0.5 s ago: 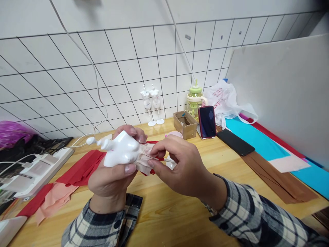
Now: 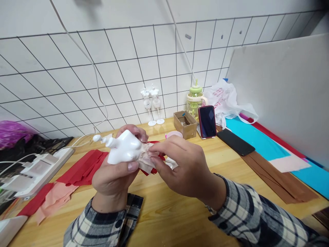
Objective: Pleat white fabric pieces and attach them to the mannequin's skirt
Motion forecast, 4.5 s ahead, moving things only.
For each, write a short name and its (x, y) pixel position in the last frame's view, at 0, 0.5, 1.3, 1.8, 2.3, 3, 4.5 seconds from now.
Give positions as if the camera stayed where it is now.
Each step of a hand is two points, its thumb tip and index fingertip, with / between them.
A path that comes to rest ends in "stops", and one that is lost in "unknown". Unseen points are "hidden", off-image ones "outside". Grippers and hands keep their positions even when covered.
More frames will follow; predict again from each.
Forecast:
white mini mannequin with red and white skirt: (134, 151) (134, 152) (135, 152) (137, 151) (115, 148) (147, 143) (122, 175)
left hand: (137, 167)/(137, 135) (137, 168)/(137, 135) (139, 170)/(140, 136) (140, 169)/(142, 135) (111, 156)/(115, 121) (147, 144)/(139, 124) (128, 180)/(117, 159)
right hand: (155, 160)/(150, 155) (156, 155)/(154, 158) (155, 159)/(154, 161) (154, 159)/(152, 160) (155, 169)/(150, 155) (161, 175)/(155, 173) (161, 178)/(156, 170)

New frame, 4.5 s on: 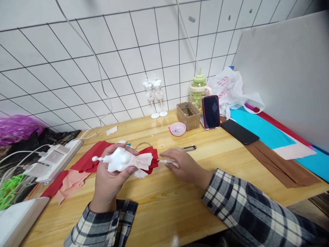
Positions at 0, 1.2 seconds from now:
white mini mannequin with red and white skirt: (130, 161) (154, 168)
left hand: (136, 163)/(125, 146) (159, 170)/(144, 165)
right hand: (166, 164)/(161, 157) (167, 164)/(162, 164)

